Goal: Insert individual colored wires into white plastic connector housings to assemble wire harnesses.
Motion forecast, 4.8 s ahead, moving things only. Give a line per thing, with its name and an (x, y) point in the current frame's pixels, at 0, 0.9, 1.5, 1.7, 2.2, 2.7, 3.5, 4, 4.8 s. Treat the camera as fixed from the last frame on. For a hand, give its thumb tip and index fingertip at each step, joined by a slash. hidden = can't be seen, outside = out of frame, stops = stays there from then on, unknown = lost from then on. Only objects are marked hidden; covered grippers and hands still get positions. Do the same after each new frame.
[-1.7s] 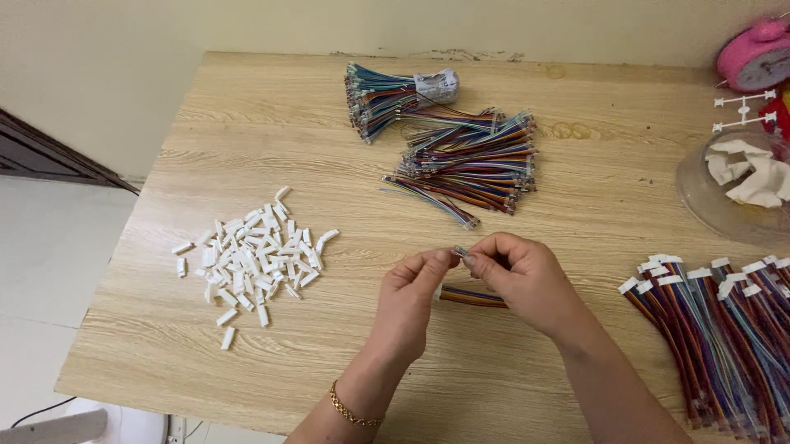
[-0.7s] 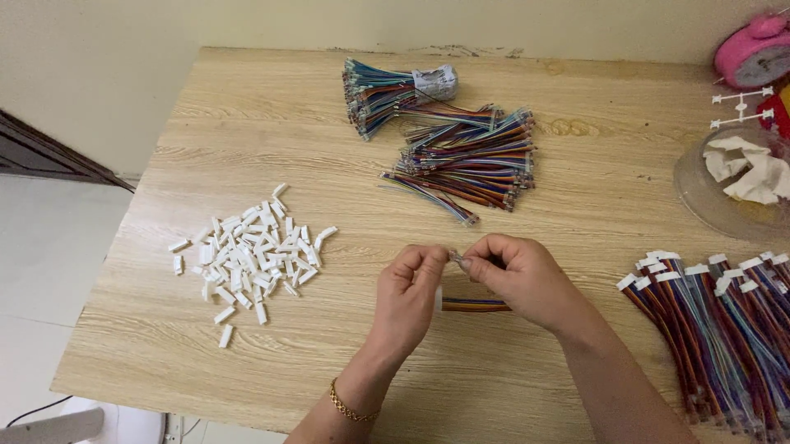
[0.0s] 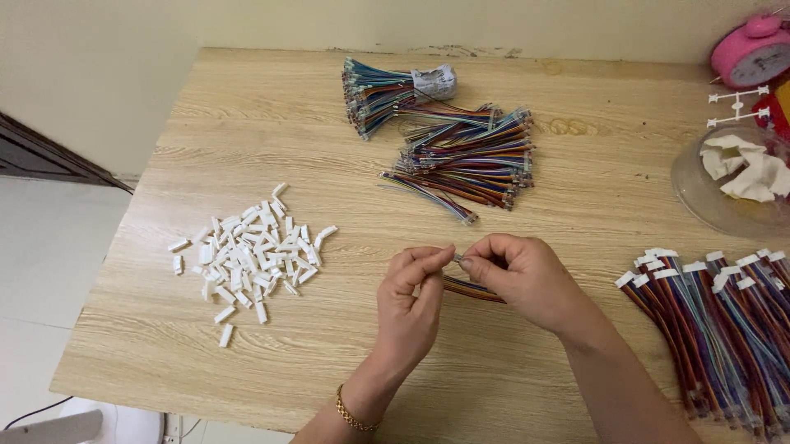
colored wire harness with white connector: (481, 291) (467, 281) (459, 278) (457, 278) (459, 277) (461, 277) (463, 280) stops
left hand: (438, 271)/(455, 252) (431, 258)/(442, 269) (429, 259)/(442, 273) (431, 259)/(443, 272) (435, 262)/(448, 269) (441, 265)/(452, 268) stops
right hand: (469, 262)/(466, 267) (461, 270)/(463, 275) (460, 276)/(467, 275) (458, 275)/(466, 274) (460, 273)/(469, 274) (462, 275)/(470, 279) (468, 277)/(475, 278) stops

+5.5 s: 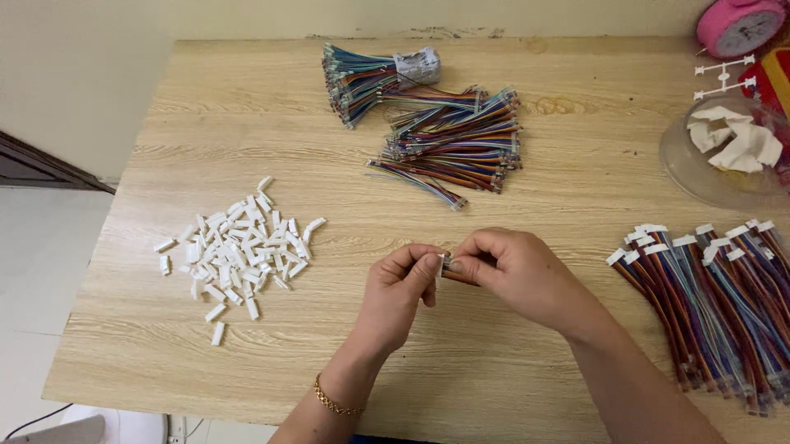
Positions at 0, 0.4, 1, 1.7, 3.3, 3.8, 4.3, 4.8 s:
colored wire harness with white connector: (459, 274) (459, 276) (459, 278) (452, 278) hidden hidden hidden (640, 295)
small bunch of colored wires: (433, 99) (433, 99) (433, 99) (433, 99) (433, 99) (427, 85) (417, 96) (433, 83)
right hand: (456, 267)/(460, 267) (455, 270)/(460, 267) (455, 265)/(458, 265) (447, 275)/(454, 275) (511, 142)/(507, 132) (496, 87)/(497, 85) (450, 113)/(458, 89) (482, 109)/(490, 105)

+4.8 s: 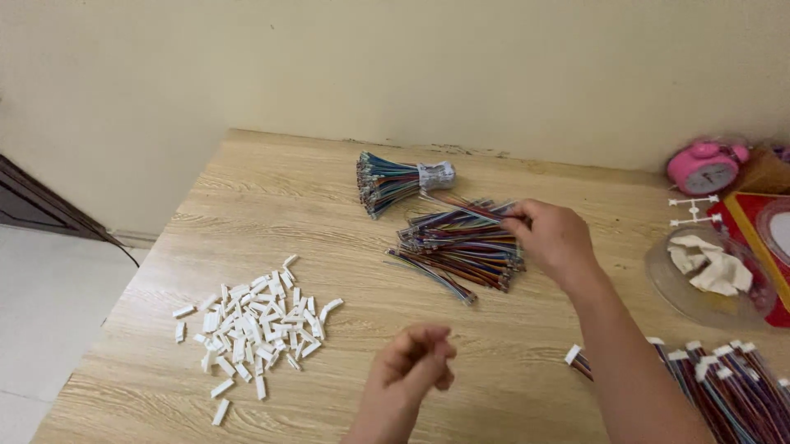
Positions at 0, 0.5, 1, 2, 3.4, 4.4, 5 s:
small bunch of colored wires: (475, 210) (432, 358) (453, 324) (459, 334) (471, 342) (495, 353) (482, 361)
left hand: (443, 358)/(447, 343) (459, 327)/(472, 327) (472, 336)/(478, 330) (462, 325)/(469, 334) (455, 328)/(456, 346) (447, 330)/(461, 330) (447, 340)/(457, 342)
right hand: (503, 223)/(509, 219) (474, 370)/(487, 326) (505, 330)/(498, 331) (515, 341)/(510, 340) (468, 342)/(459, 339) (482, 354)/(482, 361) (477, 361)/(472, 361)

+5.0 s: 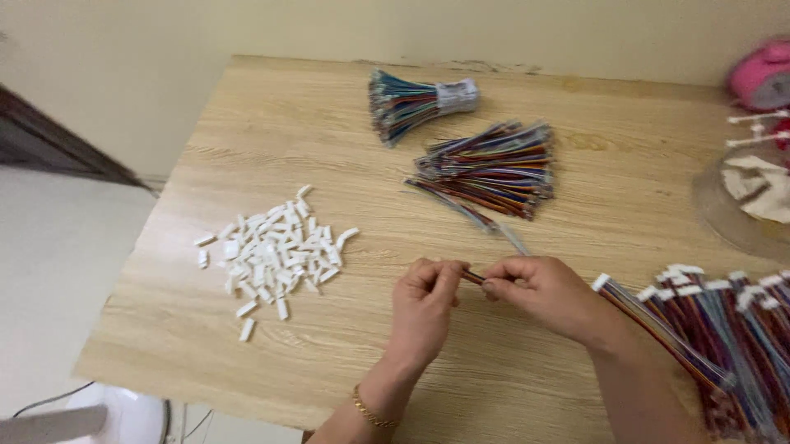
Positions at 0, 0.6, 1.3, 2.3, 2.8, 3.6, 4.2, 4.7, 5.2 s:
small bunch of colored wires: (488, 276) (480, 261) (516, 264) (534, 270) (535, 271) (543, 270) (545, 271) stops
white plastic connector housing: (349, 233) (349, 233) hidden (467, 270) (468, 272) (470, 270) (473, 270) stops
left hand: (457, 266)/(467, 269) (455, 260)/(459, 260) (350, 238)/(348, 239) (453, 266)/(469, 253) (456, 269)/(470, 255) (462, 273)/(471, 255) stops
right hand: (488, 286)/(484, 288) (474, 275)/(470, 278) (489, 276)/(489, 284) (489, 290)/(497, 293) (492, 293)/(497, 292) stops

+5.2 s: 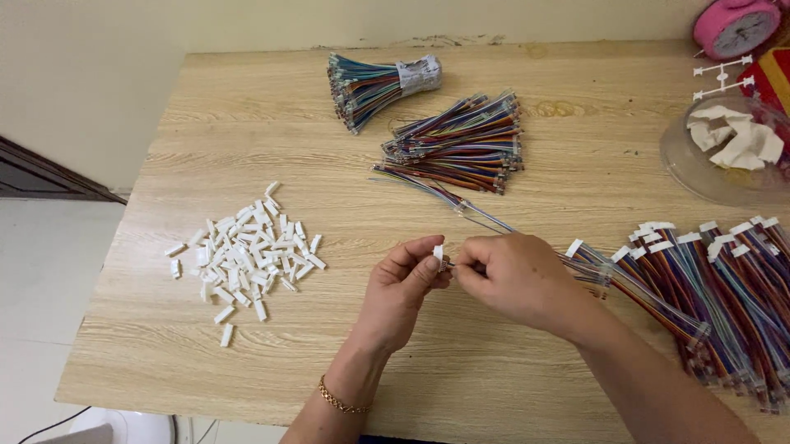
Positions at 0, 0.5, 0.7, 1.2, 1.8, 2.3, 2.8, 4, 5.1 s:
small bunch of colored wires: (513, 249) (512, 250) (514, 249) (511, 246) (507, 245) (511, 243) (500, 250) (497, 252) (491, 256)

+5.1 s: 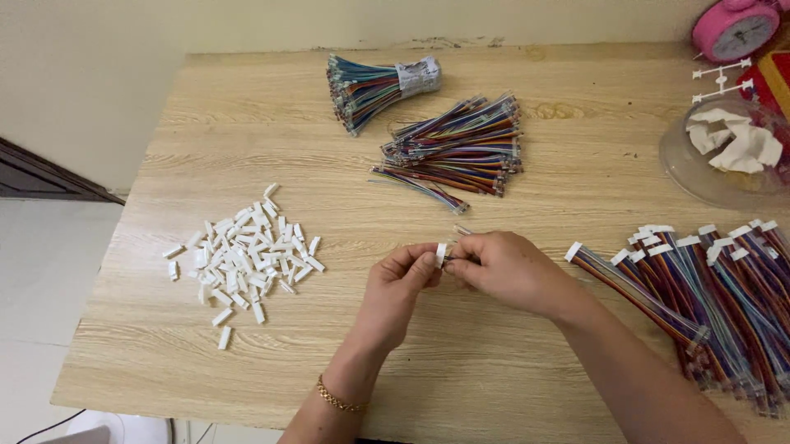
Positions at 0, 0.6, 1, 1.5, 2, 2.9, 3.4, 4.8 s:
small bunch of colored wires: (488, 254) (486, 257) (457, 238) (458, 242) (452, 247) (483, 264) (472, 275) (468, 278)
white plastic connector housing: (441, 254) (434, 253) (380, 240) (381, 244) (382, 248) hidden hidden hidden
left hand: (431, 255)/(443, 252) (433, 257)/(440, 256) (378, 242)/(388, 238) (388, 246)/(389, 236) (478, 252)/(475, 249) (421, 233)/(427, 244) (456, 240)/(463, 246) (447, 249)/(448, 252)
right hand: (450, 270)/(459, 276) (447, 265)/(452, 272) (500, 236)/(496, 219) (491, 240)/(486, 247) (486, 253)/(477, 257) (534, 262)/(535, 275) (465, 251)/(460, 245) (459, 256)/(459, 260)

